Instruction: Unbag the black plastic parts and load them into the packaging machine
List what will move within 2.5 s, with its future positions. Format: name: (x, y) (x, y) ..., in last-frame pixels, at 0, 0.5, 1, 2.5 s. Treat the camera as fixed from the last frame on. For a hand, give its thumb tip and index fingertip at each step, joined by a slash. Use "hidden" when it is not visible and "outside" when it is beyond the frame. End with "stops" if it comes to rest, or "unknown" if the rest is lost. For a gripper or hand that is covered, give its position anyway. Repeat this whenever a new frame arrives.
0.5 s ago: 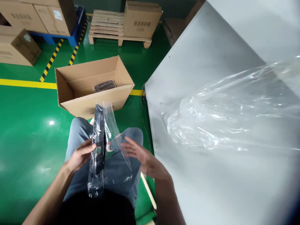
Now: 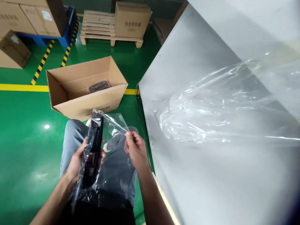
black plastic part in clear bag: (94, 152) (98, 148) (101, 155) (87, 133)
left hand: (90, 137)/(103, 141) (100, 150)/(99, 146) (101, 160)/(102, 147) (89, 129)/(85, 130)
right hand: (127, 130)/(125, 137) (141, 133)/(138, 133) (132, 130)/(132, 126) (94, 153)/(94, 144)

